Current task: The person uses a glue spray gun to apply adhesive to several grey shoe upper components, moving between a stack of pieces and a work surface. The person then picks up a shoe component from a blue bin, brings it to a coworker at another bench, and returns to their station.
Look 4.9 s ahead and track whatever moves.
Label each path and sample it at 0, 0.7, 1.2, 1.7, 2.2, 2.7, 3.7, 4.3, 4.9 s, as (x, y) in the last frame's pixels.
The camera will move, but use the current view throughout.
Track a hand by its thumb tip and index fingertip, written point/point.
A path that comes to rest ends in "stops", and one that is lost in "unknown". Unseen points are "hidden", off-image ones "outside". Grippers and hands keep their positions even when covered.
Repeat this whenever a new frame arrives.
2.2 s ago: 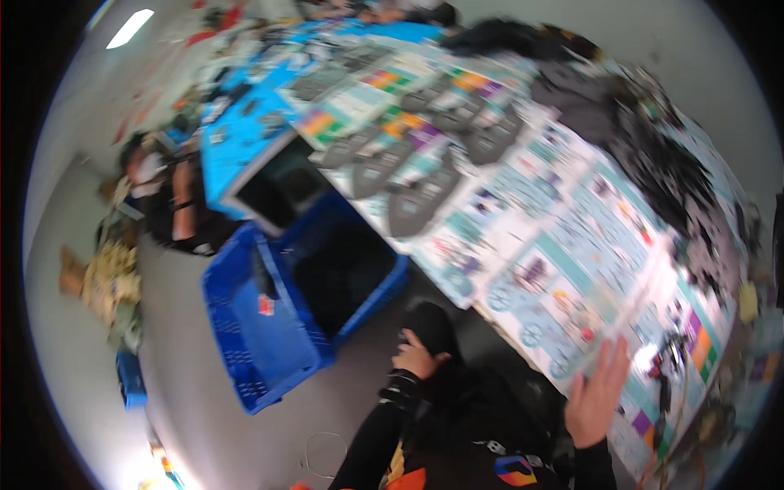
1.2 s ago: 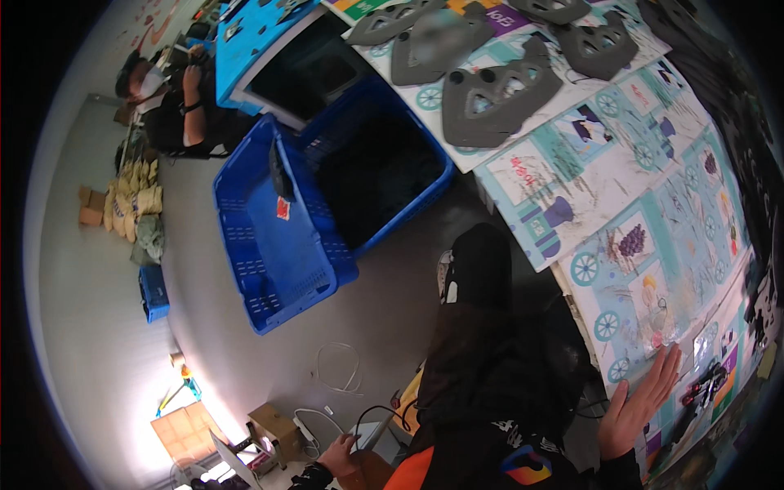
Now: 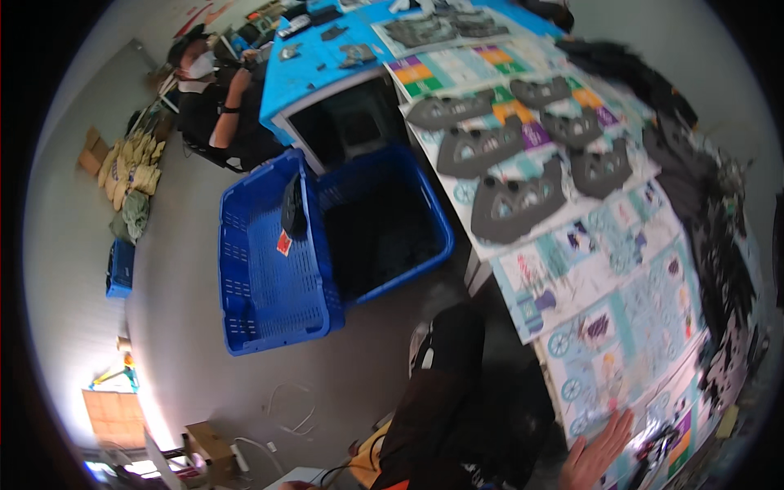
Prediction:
small white fabric patch: hidden hidden hidden hidden hidden (73, 219) (193, 189) (130, 146) (573, 441)
left hand: (308, 486)/outside (298, 485)/outside (290, 474)/(297, 480) (279, 442)/(283, 442) (244, 441)/(250, 440) (235, 488)/(242, 489) (139, 329)/(131, 313) (138, 164)/(148, 167) (243, 194)/(255, 195)
right hand: (589, 434)/(618, 412) (574, 433)/(613, 408) (559, 385)/(586, 364) (512, 318)/(518, 333) unknown

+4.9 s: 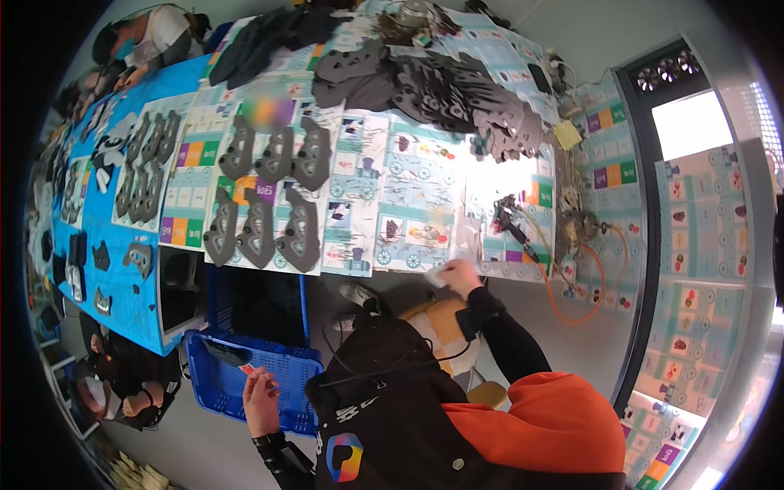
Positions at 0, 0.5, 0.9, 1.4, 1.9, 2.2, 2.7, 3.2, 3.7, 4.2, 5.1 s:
small white fabric patch: (436, 277) (472, 238) (463, 232) (463, 232) hidden hidden hidden hidden hidden hidden hidden
left hand: (264, 375)/(264, 370) (254, 362)/(258, 359) (260, 383)/(262, 379) (260, 399)/(262, 394) outside outside outside outside outside outside unknown
right hand: (439, 272)/(442, 273) (470, 237)/(471, 235) (456, 268)/(459, 256) (440, 265)/(459, 244) (425, 283)/(430, 279) (362, 307)/(369, 309) (300, 407)/(306, 398) (232, 489)/(232, 481) outside outside outside

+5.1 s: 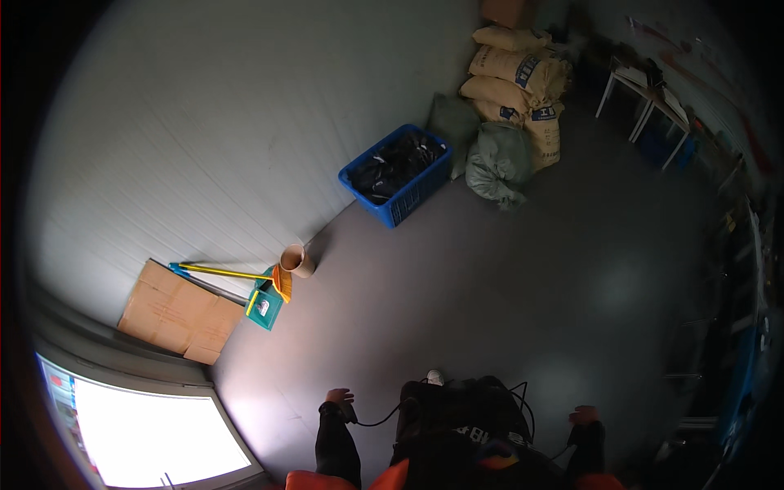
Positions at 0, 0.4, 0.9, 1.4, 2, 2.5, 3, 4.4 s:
dark grey shoe upper piece: hidden hidden hidden (363, 121) (372, 114) (433, 84) (585, 228) (614, 396)
left hand: (353, 390)/(356, 385) (367, 264)/(368, 268) (376, 184)/(377, 193) (374, 162)/(367, 169) (366, 162)/(363, 167) (422, 127)/(419, 131) (576, 217)/(570, 216) (603, 398)/(602, 402)
right hand: (569, 419)/(571, 412) (558, 369)/(555, 375) (569, 238)/(568, 243) (539, 211)/(540, 222) (518, 203)/(522, 213) (500, 174)/(497, 181) (571, 272)/(569, 271) (585, 418)/(585, 417)

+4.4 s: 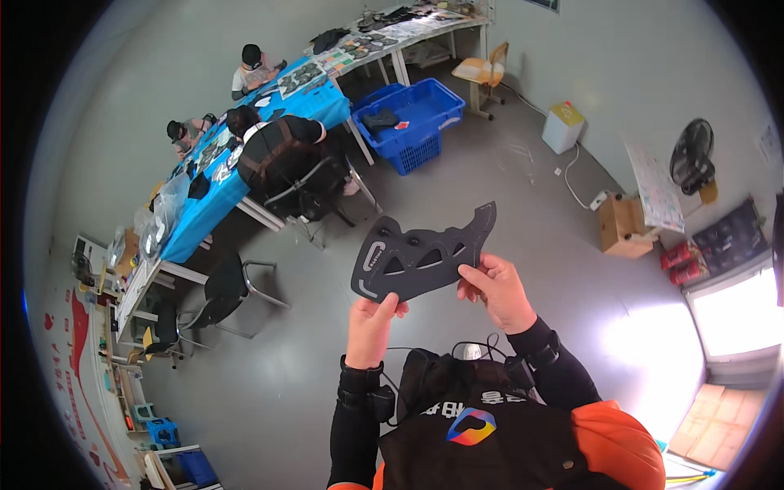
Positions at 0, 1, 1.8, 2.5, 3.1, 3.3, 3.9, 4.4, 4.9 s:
dark grey shoe upper piece: (419, 260) (352, 132) (323, 113) (310, 119) stops
left hand: (389, 293)/(394, 283) (314, 340)/(317, 339) (365, 274)/(369, 277) (349, 264)/(349, 267) stops
right hand: (462, 267)/(459, 270) (366, 128)/(373, 126) (338, 120)/(341, 122) (387, 159)/(391, 161) (378, 153)/(381, 157) (378, 151)/(380, 155) (379, 154)/(382, 156) stops

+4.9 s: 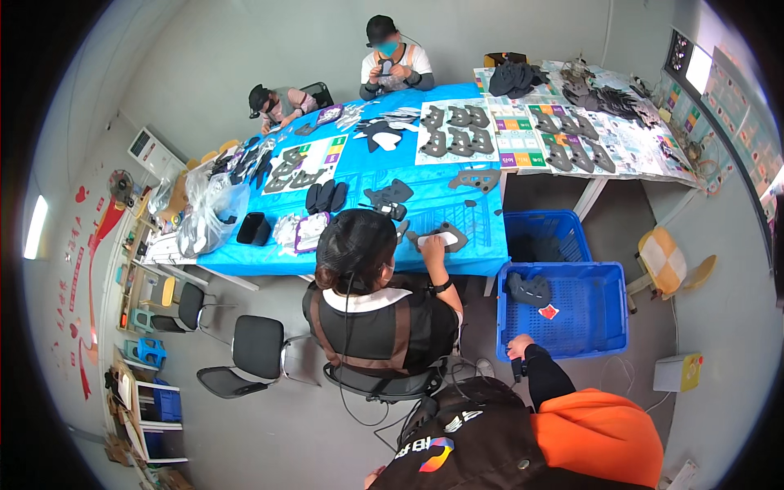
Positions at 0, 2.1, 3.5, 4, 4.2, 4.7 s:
left hand: (386, 462)/(385, 457) (386, 462)/(393, 459) stops
right hand: (505, 343)/(506, 350) (520, 356)/(515, 358) (515, 357)/(515, 360) stops

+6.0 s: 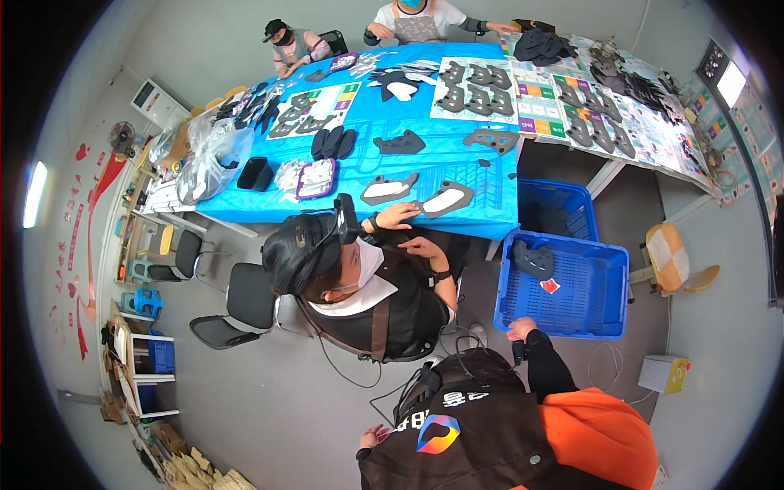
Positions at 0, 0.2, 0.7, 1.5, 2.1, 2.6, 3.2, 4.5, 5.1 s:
left hand: (379, 422)/(385, 420) (378, 425)/(383, 424) (386, 429)/(388, 422) (380, 429)/(388, 428) (326, 453)/(330, 452) (308, 444)/(310, 445) (368, 453)/(371, 453) (464, 467)/(466, 466) outside/(545, 487)
right hand: (508, 323)/(508, 326) (502, 309)/(492, 322) (502, 303)/(493, 282) (505, 321)/(509, 326) (553, 325)/(555, 327) (538, 328)/(537, 331) (522, 314)/(522, 316) (423, 304)/(405, 280) (552, 417)/(546, 416)

